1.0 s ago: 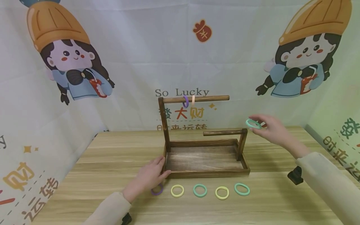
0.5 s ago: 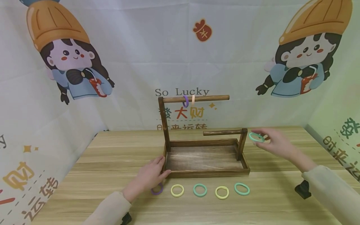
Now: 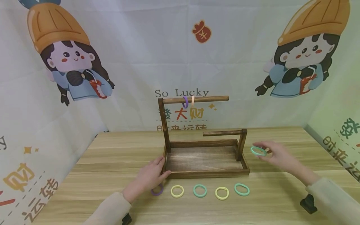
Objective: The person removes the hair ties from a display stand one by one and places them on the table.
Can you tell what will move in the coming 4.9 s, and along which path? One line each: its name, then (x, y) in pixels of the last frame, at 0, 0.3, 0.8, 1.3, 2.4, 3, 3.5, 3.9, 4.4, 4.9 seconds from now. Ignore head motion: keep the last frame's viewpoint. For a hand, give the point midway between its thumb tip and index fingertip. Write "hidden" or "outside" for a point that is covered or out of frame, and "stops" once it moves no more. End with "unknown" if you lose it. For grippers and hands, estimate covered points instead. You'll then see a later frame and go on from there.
mint green hair tie: (259, 151) (259, 159) (260, 170) (261, 180) (261, 184) stops
right hand: (245, 148) (245, 156) (247, 167) (247, 176) (249, 162) (248, 127) (242, 111) (234, 102) (218, 95) (201, 93)

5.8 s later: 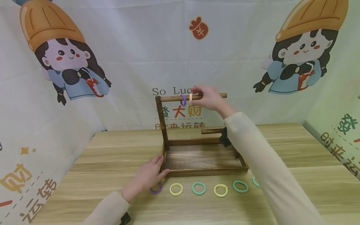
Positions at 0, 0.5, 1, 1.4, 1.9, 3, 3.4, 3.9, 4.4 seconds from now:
peach hair tie: (191, 97) (191, 97) (198, 96) (208, 95) (218, 95) (240, 107) (247, 114) (258, 128) (265, 146)
right hand: (185, 98) (184, 99) (190, 99) (200, 98) (208, 98) (229, 108) (234, 115) (244, 128) (251, 144)

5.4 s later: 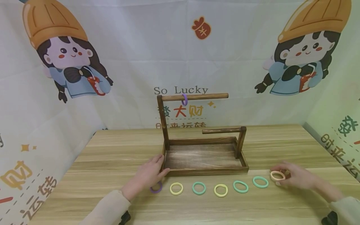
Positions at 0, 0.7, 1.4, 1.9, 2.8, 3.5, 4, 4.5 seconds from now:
right hand: (262, 171) (261, 169) (252, 136) (244, 116) (222, 96) (191, 95) (183, 98) unknown

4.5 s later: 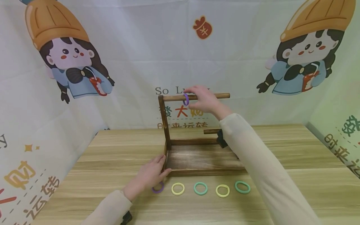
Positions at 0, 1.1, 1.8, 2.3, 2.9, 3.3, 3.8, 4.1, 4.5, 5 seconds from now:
purple hair tie: (186, 99) (186, 99) (203, 96) (215, 95) (227, 95) (233, 97) (242, 103) (247, 108) (255, 117) (266, 129)

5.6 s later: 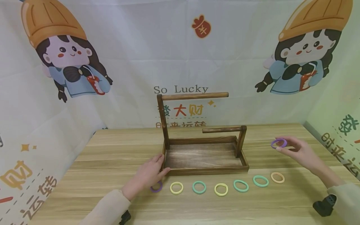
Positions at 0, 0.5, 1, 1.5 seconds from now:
purple hair tie: (279, 144) (289, 157) (290, 168) (291, 171)
right hand: (265, 141) (274, 154) (277, 163) (277, 167)

